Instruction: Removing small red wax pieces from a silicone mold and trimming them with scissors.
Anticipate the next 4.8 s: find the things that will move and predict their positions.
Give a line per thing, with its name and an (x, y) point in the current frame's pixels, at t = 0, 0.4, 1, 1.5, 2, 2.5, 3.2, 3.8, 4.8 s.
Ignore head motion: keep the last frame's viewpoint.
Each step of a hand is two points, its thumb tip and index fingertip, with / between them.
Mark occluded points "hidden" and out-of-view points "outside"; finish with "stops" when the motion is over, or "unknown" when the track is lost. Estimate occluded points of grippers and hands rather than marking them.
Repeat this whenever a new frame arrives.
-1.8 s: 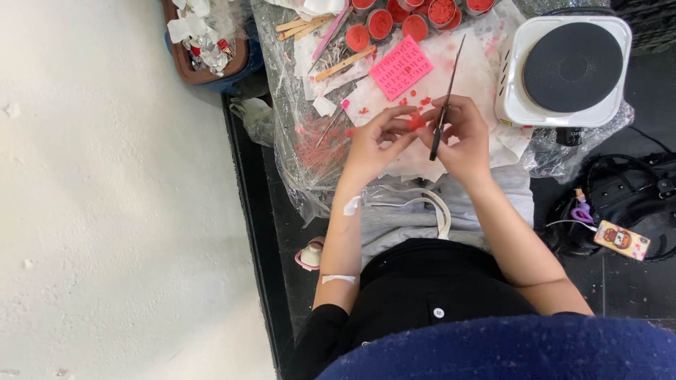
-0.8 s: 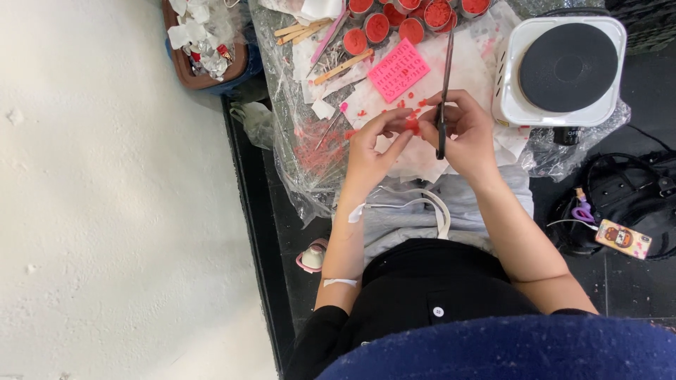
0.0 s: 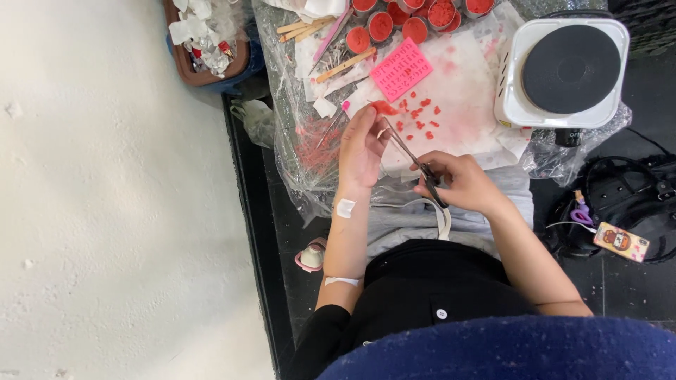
black-handled scissors: (417, 163) (419, 160) (421, 160) (423, 160) (433, 166) (433, 166) (446, 133) (441, 102) (449, 109)
thin red wax piece: (383, 108) (395, 104) (394, 105) (397, 105) (402, 114) (402, 116) (402, 123) (409, 124) (420, 126)
left hand: (369, 112)/(377, 108) (378, 114)/(389, 111) (377, 112)/(387, 111) (383, 115)/(392, 110) (389, 119)/(398, 117) (391, 121)/(398, 117) (386, 118)/(392, 115) (403, 137)/(400, 127) (416, 139)/(410, 120)
right hand: (417, 192)/(415, 169) (416, 188)/(412, 170) (418, 190)/(413, 171) (421, 186)/(416, 171) (434, 194)/(425, 177) (434, 197)/(427, 180) (423, 171)/(427, 148) (424, 124)/(434, 104) (417, 136)/(434, 112)

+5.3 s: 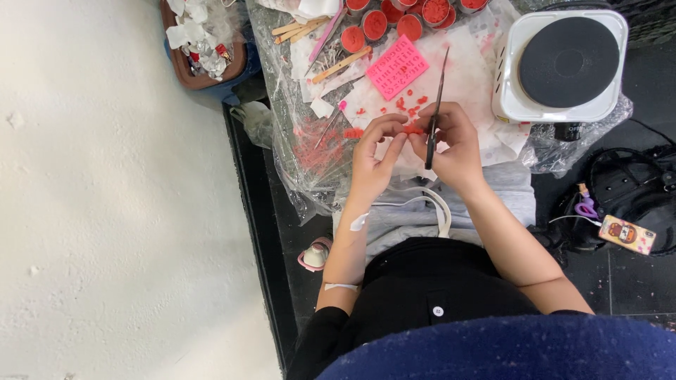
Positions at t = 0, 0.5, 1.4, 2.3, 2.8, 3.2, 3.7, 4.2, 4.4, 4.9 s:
black-handled scissors: (436, 112) (451, 102) (467, 103) (406, 173) (411, 161) (414, 160) (414, 160) (418, 159) (416, 159) (426, 150)
thin red wax piece: (413, 129) (424, 123) (434, 121) (391, 100) (397, 98) (397, 102) (394, 107) (386, 106) (385, 107) (379, 114)
left hand: (402, 138)/(402, 130) (395, 133)/(395, 127) (412, 113)/(415, 101) (370, 106)/(381, 102) (377, 109)/(385, 105) (384, 112)/(389, 112) (381, 114)/(386, 111) (378, 114)/(381, 113) (378, 115)/(380, 113) (369, 119)/(373, 115)
right hand: (411, 139)/(425, 116) (419, 134)/(434, 110) (434, 132)/(450, 108) (404, 199)/(404, 174) (404, 186)/(406, 167) (407, 187)/(405, 171) (410, 187)/(409, 173) (414, 188)/(414, 172) (414, 189)/(415, 173) (419, 191)/(418, 171)

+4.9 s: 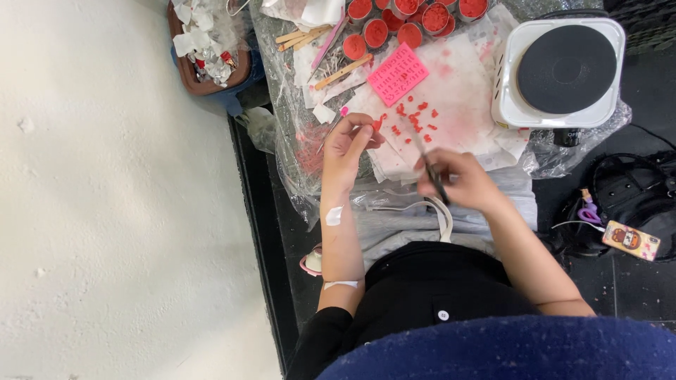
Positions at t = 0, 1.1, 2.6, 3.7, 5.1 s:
black-handled scissors: (425, 158) (463, 101) (414, 159) (415, 160) (410, 166)
thin red wax piece: (378, 123) (414, 129) (392, 111) (395, 112) (390, 115)
left hand: (369, 128)/(373, 124) (408, 129)/(405, 122) (383, 122)/(382, 111) (389, 122)/(389, 118) (380, 119)/(378, 111)
right hand: (418, 199)/(417, 179) (424, 134)/(440, 116) (404, 188)/(404, 168) (406, 187)/(408, 177) (409, 202)/(403, 184)

